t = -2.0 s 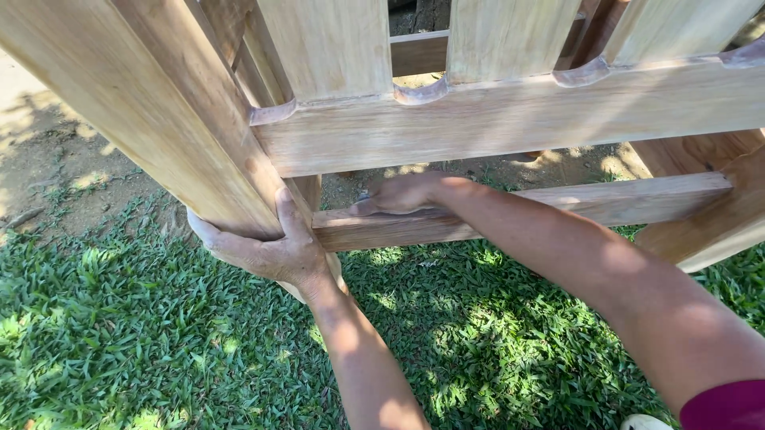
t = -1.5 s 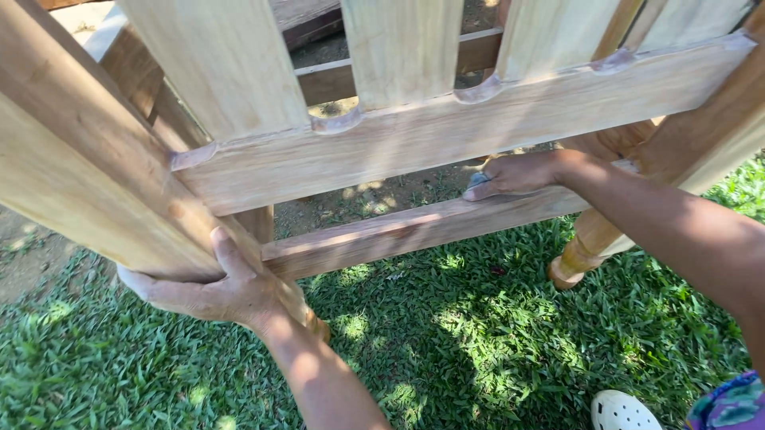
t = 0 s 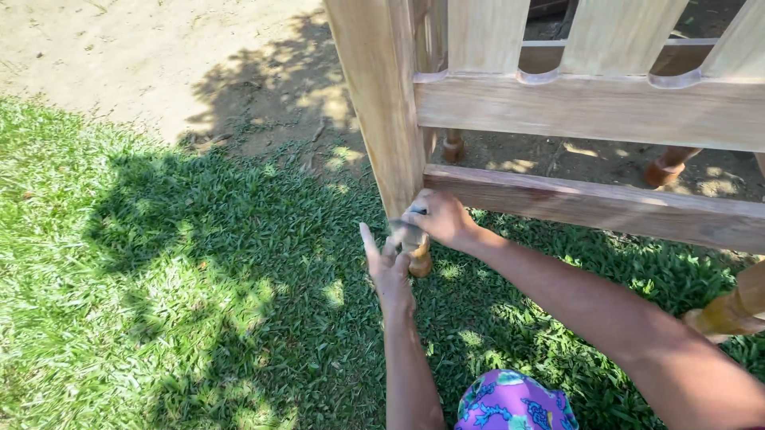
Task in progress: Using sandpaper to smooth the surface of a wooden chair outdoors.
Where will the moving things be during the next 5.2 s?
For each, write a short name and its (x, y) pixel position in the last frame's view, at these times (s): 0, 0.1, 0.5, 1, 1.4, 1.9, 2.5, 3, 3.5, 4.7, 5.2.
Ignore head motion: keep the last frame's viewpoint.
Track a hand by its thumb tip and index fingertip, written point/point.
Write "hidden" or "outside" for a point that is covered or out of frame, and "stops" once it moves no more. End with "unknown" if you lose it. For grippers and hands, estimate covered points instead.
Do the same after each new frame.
folded gray sandpaper: (406, 227) (402, 230) (393, 245) (411, 241) (422, 222) (546, 204) (749, 240) (730, 230) (698, 245) (734, 240) (735, 240)
left hand: (409, 248)/(362, 225) (404, 249)/(355, 233) (384, 258)/(364, 248) (395, 260)/(388, 253) (383, 272)/(366, 247) (541, 226)/(545, 222) outside (731, 232)/(725, 224) (695, 253)/(686, 251) (739, 241)/(728, 247) (740, 243)/(729, 251)
right hand: (409, 216)/(410, 213) (401, 216)/(405, 213) (390, 233)/(391, 230) (450, 214)/(438, 224) (449, 229)/(445, 229) (572, 217)/(562, 219) (750, 241)/(731, 230) (745, 242)/(734, 231) outside outside outside

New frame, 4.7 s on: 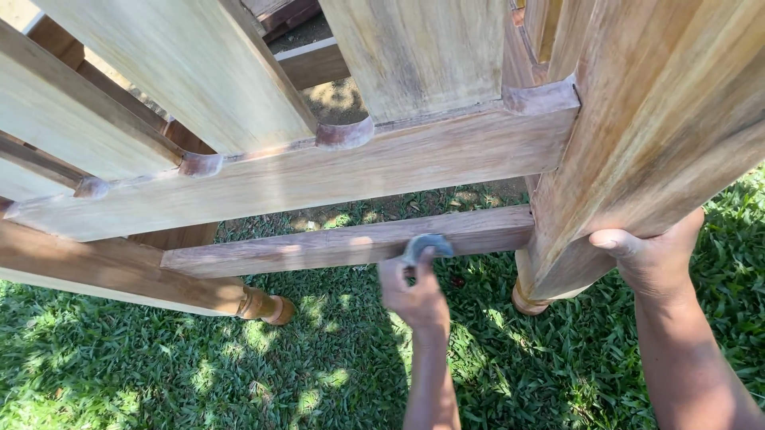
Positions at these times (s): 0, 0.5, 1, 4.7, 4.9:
folded gray sandpaper: (428, 247) (433, 245) (498, 243) (410, 229) (442, 228)
left hand: (432, 246)/(423, 256) (439, 245)/(428, 258) (486, 245)/(473, 254) (407, 232)/(399, 241) (433, 235)/(423, 243)
right hand: (596, 234)/(636, 158) (593, 233)/(621, 168) (587, 234)/(617, 174) unknown

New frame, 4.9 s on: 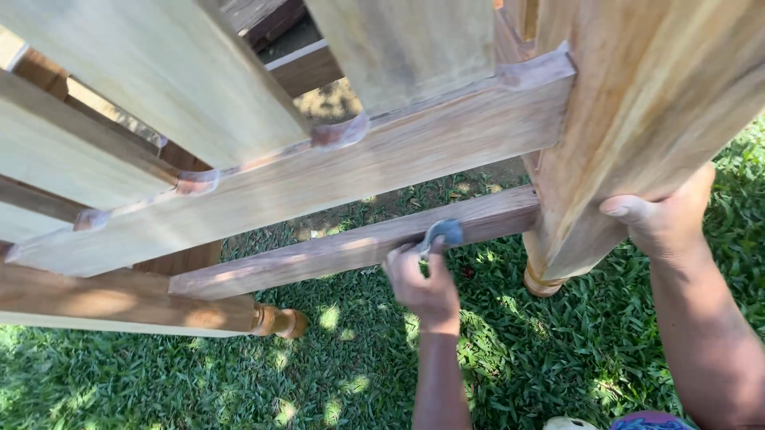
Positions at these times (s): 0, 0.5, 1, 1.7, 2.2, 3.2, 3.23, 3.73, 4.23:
folded gray sandpaper: (441, 234) (464, 237) (522, 238) (499, 239) (516, 238) (515, 231) (516, 230) (480, 245) (516, 233)
left hand: (434, 242)/(424, 251) (465, 235)/(454, 246) (527, 237)/(509, 235) (511, 233)/(499, 235) (519, 233)/(510, 231) (517, 230)/(509, 226) (520, 229)/(511, 227) (495, 233)/(482, 238) (506, 228)/(497, 231)
right hand: (613, 206)/(652, 110) (603, 212)/(624, 126) (605, 216)/(631, 127) (605, 215)/(624, 129) (602, 217)/(626, 128) (600, 214)/(623, 137) (601, 216)/(623, 135) stops

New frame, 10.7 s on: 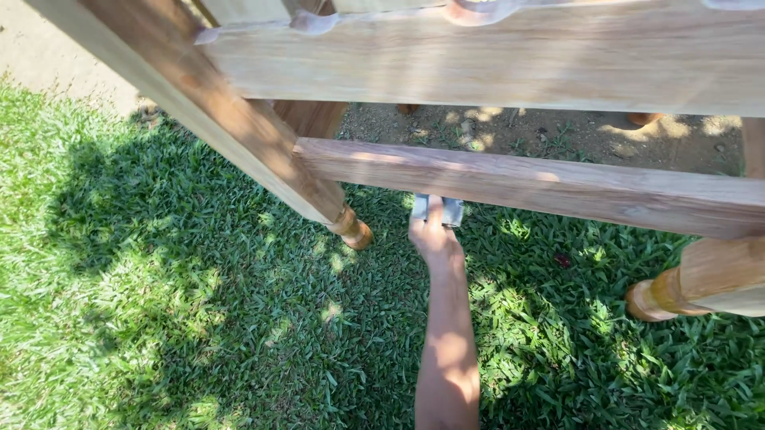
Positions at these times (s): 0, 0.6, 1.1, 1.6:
folded gray sandpaper: (438, 210) (454, 228) (534, 214) (717, 238)
left hand: (433, 196)/(424, 187) (459, 226)/(446, 217) (539, 203)/(527, 213) (724, 231)/(692, 243)

